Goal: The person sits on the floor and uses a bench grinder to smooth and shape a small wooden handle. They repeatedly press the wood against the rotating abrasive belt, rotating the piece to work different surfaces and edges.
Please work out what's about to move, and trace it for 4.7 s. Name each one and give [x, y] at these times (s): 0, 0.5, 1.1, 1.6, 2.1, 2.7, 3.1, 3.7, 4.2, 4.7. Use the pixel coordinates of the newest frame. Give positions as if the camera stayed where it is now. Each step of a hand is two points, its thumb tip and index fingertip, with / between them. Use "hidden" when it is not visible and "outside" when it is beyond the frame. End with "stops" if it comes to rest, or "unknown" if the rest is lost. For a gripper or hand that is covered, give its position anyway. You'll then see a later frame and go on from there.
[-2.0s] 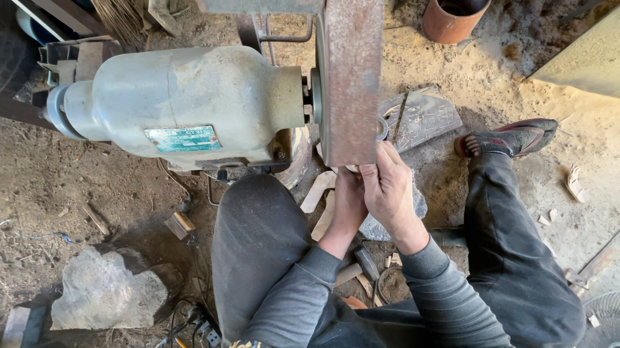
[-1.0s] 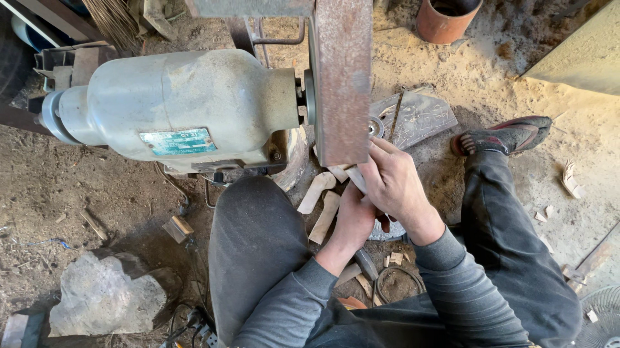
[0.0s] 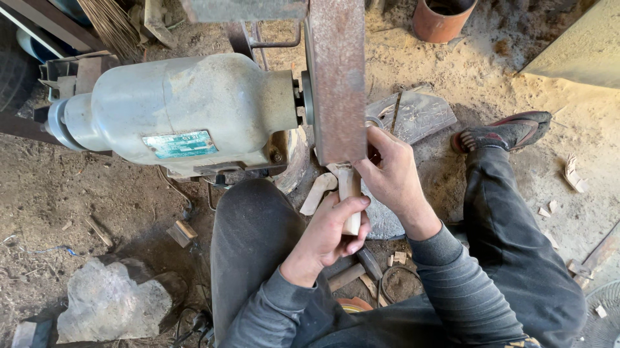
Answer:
curved pale wooden handle: [350, 191] [334, 191] [357, 169] [360, 172] [371, 180] [360, 178] [389, 192] [382, 176] [350, 180] [343, 178]
left hand: [364, 198]/[367, 208] [338, 191]/[347, 199] [350, 196]/[334, 184] [381, 208]/[363, 186] [399, 195]/[397, 193] [378, 212]/[375, 207] [374, 250]/[378, 248] [395, 215]/[397, 223] [365, 193]/[370, 201] [353, 186]/[362, 183]
right hand: [354, 151]/[357, 140] [354, 148]/[359, 139] [360, 167]/[377, 148] [373, 149]/[368, 131] [356, 130]/[346, 105] [365, 128]/[357, 126] [430, 176]/[385, 147] [396, 134]/[394, 133] [330, 121]/[331, 97] [350, 92]/[342, 76]

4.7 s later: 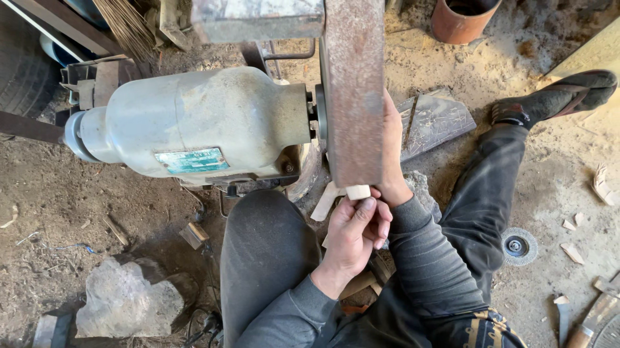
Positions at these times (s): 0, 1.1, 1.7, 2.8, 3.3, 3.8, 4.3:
curved pale wooden handle: [357, 191] [382, 193] [367, 193] [360, 197] [360, 201] stops
left hand: [367, 201]/[376, 197] [380, 222]/[369, 199] [365, 201]/[354, 189] [388, 210]/[378, 194] [388, 221]/[385, 217] [382, 219]/[382, 222] [380, 227]/[375, 222]
right hand: [367, 104]/[359, 87] [414, 188]/[409, 150] [389, 200]/[380, 164] [370, 180]/[355, 159] [364, 174]/[354, 168] [362, 157]/[355, 156] [349, 156]/[352, 136]

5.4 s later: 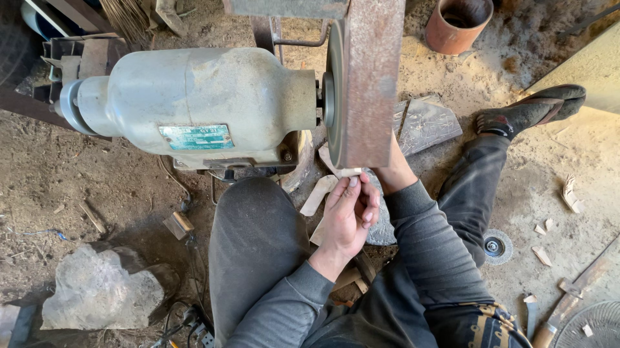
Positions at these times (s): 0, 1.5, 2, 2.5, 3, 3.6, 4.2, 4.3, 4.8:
curved pale wooden handle: [350, 172] [398, 176] [357, 186] [356, 187] [355, 186] [353, 180] [350, 173] [351, 172] [377, 177]
left hand: [352, 177]/[365, 183] [399, 218]/[387, 207] [383, 213]/[382, 211] [379, 211]/[378, 215] [370, 212]/[373, 201] [355, 192]/[373, 189] [354, 177]/[368, 179] [354, 175]/[368, 178] [351, 165]/[366, 170]
right hand: [361, 114]/[349, 106] [424, 158]/[410, 130] [362, 161]/[358, 121] [358, 140]/[363, 108] [351, 136]/[361, 108] [351, 127]/[355, 105] [357, 113]/[350, 104] [359, 111]/[351, 103] [362, 103]/[353, 94]

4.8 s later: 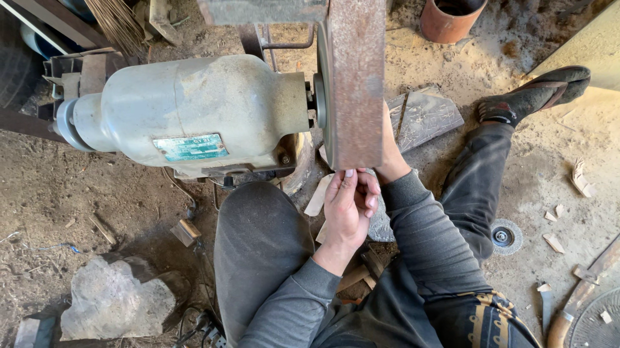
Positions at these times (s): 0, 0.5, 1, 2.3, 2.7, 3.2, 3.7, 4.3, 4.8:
curved pale wooden handle: [374, 177] [406, 182] [445, 188] [446, 212] [433, 178] outside [613, 273] [355, 140] [350, 132]
left hand: [347, 168]/[363, 172] [353, 160]/[365, 168] [391, 215]/[400, 191] [409, 240]/[418, 211] [426, 236]/[409, 210] [462, 314]/[479, 282] [406, 270]/[419, 255] [365, 179]/[374, 181] [354, 172]/[364, 180]
right hand: [356, 104]/[347, 95] [371, 90]/[358, 85] [497, 193]/[492, 147] [465, 205]/[438, 183] [465, 164]/[439, 138] outside outside [366, 114]/[378, 92] [356, 104]/[353, 88]

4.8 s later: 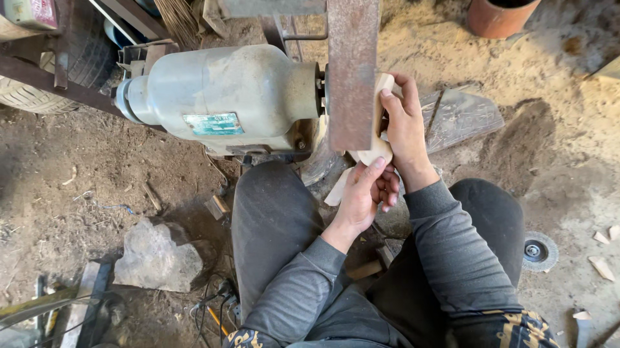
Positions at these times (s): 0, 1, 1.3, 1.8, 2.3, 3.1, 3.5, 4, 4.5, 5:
curved pale wooden handle: [378, 121] [376, 122] [375, 156] [363, 170] [364, 176] [430, 185] [437, 203] [404, 159] [390, 119] [396, 90]
left hand: [378, 160]/[388, 170] [362, 162]/[376, 169] [366, 164]/[379, 175] [367, 172]/[385, 188] [374, 191]/[396, 204] [431, 234]/[419, 194] [433, 249]/[439, 232] [400, 196]/[419, 198] [376, 164]/[386, 168] [371, 165]/[383, 176]
right hand: [387, 94]/[386, 79] [381, 91]/[385, 78] [372, 95]/[372, 82] [366, 104]/[371, 97] [363, 122]/[371, 117] [456, 168]/[449, 133] [462, 182]/[464, 148] [422, 134]/[426, 114] [406, 103]/[414, 90] [393, 101]/[400, 86]

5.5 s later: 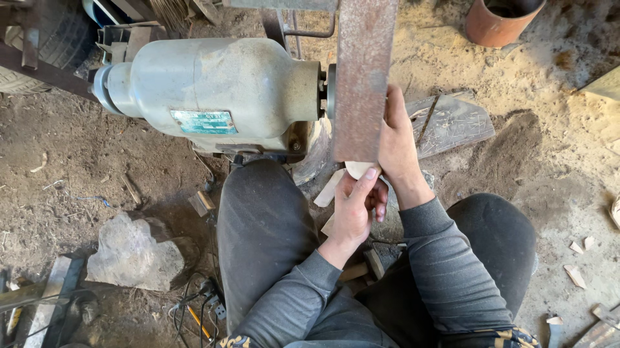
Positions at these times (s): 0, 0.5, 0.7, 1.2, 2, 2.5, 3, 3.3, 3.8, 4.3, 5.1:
curved pale wooden handle: [359, 169] [359, 168] [362, 172] [434, 168] [443, 170] [412, 151] [367, 164] [363, 167] [363, 165] [364, 165] [389, 180]
left hand: [370, 170]/[379, 173] [373, 184]/[389, 191] [379, 192]/[394, 200] [422, 219]/[420, 180] [434, 224]/[422, 184] [417, 193]/[410, 185] [384, 165]/[386, 171] [380, 161]/[379, 173] [378, 160]/[379, 171] [379, 167]/[385, 177] [421, 223]/[407, 201]
right hand: [364, 108]/[371, 90] [362, 127]/[368, 102] [361, 136]/[368, 104] [457, 152]/[452, 113] [478, 138]/[452, 108] [433, 128]/[437, 108] [388, 108]/[393, 92] [380, 106]/[391, 89] [369, 108]/[384, 84] [365, 116]/[376, 94] [392, 166]/[392, 129]

